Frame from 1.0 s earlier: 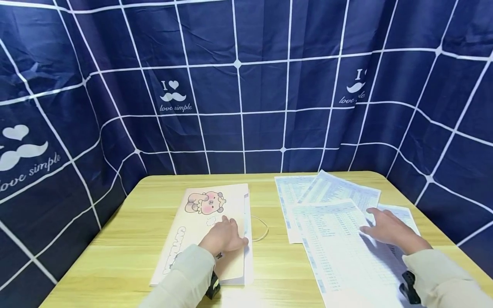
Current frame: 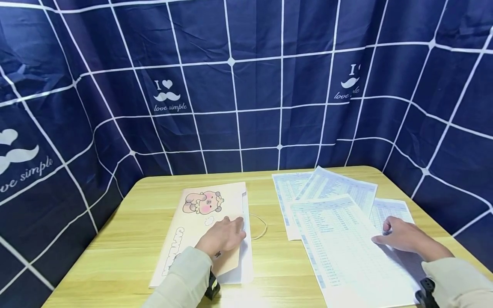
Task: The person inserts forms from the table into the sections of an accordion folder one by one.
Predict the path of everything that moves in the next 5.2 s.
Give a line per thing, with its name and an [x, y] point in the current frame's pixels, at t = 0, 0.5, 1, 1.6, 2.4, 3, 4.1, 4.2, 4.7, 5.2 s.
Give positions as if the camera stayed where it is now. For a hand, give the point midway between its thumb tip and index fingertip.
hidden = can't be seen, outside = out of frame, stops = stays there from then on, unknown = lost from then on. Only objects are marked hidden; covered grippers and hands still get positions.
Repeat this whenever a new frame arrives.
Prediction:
printed paper form: [344, 247] [345, 248] [347, 248] [346, 248] [347, 247] [348, 248] [346, 247] [346, 245] [338, 238] [333, 232]
left hand: [249, 228] [250, 225] [249, 225] [252, 228] [251, 225] [249, 217] [243, 208] [243, 208] [240, 205] [233, 201]
right hand: [389, 238] [387, 238] [387, 239] [384, 239] [381, 240] [381, 241] [379, 238] [378, 236] [368, 222] [364, 214]

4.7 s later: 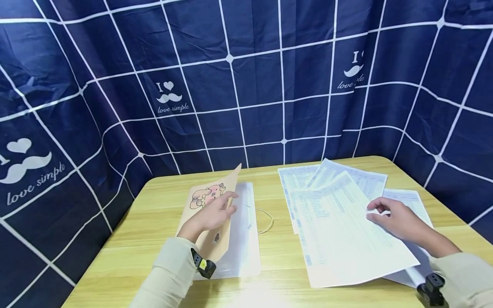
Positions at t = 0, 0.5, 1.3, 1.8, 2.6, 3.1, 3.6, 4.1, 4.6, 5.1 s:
printed paper form: [344, 231] [338, 225] [335, 220] [333, 218] [321, 215] [305, 218] [299, 218] [296, 217] [293, 217] [290, 217]
left hand: [245, 201] [238, 197] [236, 196] [235, 197] [227, 194] [224, 194] [221, 193] stops
right hand: [376, 214] [371, 206] [368, 202] [367, 198] [355, 196] [339, 199] [333, 200] [330, 200] [326, 200] [323, 199]

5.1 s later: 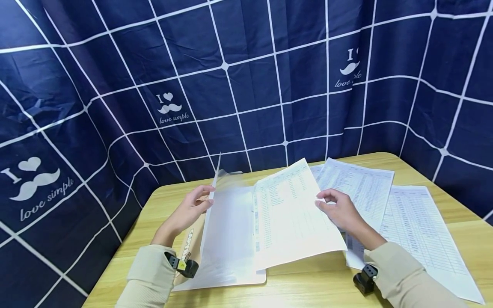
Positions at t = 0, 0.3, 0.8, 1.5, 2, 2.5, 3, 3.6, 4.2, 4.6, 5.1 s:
printed paper form: [293, 218] [292, 218] [289, 218] [288, 218] [287, 218] [282, 219] [276, 220] [271, 220] [268, 221] [265, 221] [260, 222]
right hand: [325, 199] [324, 199] [322, 200] [320, 199] [318, 200] [313, 201] [308, 202] [304, 202] [302, 203] [299, 203] [294, 204]

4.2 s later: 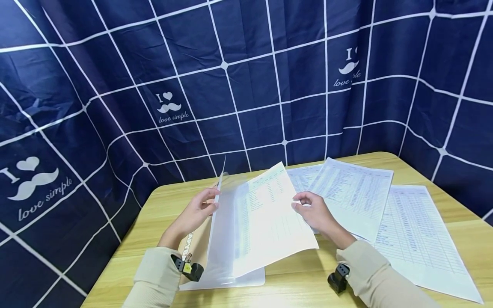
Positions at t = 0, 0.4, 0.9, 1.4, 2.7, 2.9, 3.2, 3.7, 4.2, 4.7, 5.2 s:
printed paper form: [267, 221] [264, 221] [260, 221] [257, 222] [250, 226] [250, 227] [248, 227] [246, 229] [243, 229] [241, 229] [239, 230]
right hand: [301, 203] [298, 203] [293, 204] [291, 204] [283, 209] [283, 209] [284, 210] [283, 213] [279, 216] [276, 219] [272, 221]

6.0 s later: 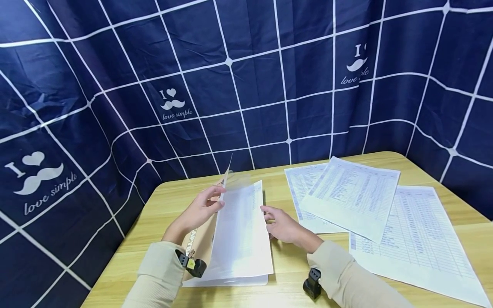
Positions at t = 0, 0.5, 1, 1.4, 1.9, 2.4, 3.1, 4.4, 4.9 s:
right hand: [271, 218] [268, 217] [267, 217] [263, 218] [258, 218] [255, 219] [251, 219] [256, 219] [271, 214]

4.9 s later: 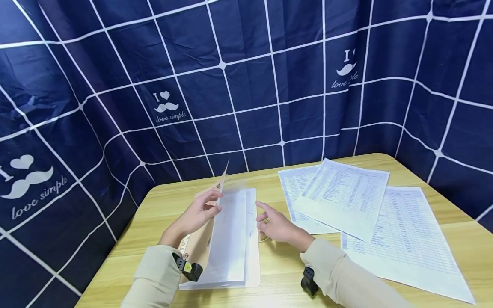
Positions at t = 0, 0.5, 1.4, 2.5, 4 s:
right hand: [264, 215] [282, 210] [328, 203] [381, 207] [380, 211]

